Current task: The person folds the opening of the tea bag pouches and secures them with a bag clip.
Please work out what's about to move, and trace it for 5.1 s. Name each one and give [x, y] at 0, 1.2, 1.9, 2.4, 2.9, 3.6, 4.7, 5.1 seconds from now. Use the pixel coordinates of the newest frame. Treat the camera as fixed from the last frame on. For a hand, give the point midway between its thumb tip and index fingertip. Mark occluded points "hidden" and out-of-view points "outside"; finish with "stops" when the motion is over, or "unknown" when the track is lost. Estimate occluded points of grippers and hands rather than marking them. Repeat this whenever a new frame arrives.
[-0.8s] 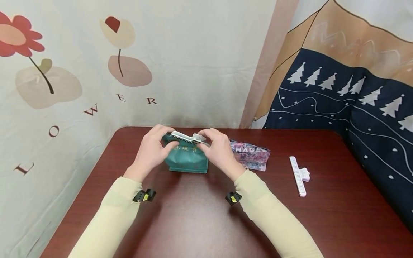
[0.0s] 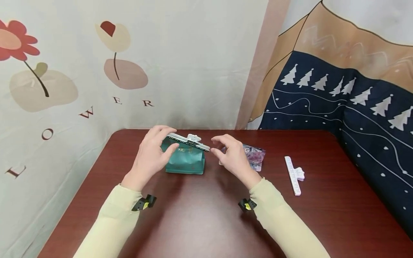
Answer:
pink and purple patterned tea pouch: [249, 157] [238, 155] [242, 156] [243, 158] [243, 158] [245, 159] stops
left hand: [171, 138] [213, 149] [234, 151] [239, 149] stops
right hand: [205, 145] [240, 148] [252, 150] [253, 152] stops

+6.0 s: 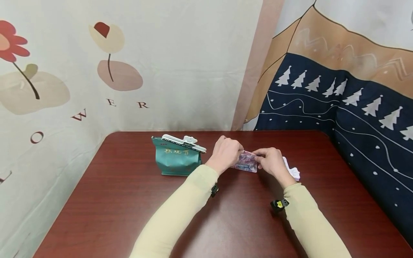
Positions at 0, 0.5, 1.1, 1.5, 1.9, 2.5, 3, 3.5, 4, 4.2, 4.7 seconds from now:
right hand: [248, 156] [249, 156] [256, 159] [265, 160] [276, 160] [286, 165] [290, 169] [292, 174] [292, 173] [292, 172] [289, 164]

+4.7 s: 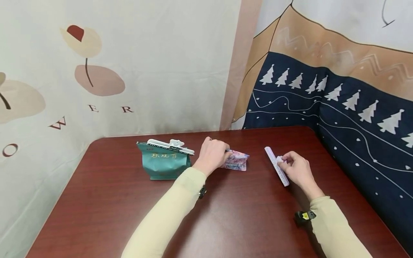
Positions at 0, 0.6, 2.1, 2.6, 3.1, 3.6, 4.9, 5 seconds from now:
lilac bag clip: [277, 166] [266, 161] [256, 157] stops
right hand: [276, 161] [266, 156] [255, 157] [255, 155] [255, 155] [255, 156] [251, 156] [251, 156]

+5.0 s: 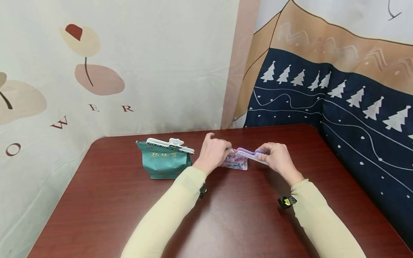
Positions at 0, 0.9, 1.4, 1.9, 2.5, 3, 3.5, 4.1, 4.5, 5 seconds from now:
lilac bag clip: [252, 155] [250, 155] [248, 154] [245, 154] [245, 154] [243, 153] [241, 153] stops
right hand: [252, 155] [250, 155] [247, 154] [246, 153] [245, 153] [243, 152] [240, 150] [239, 150] stops

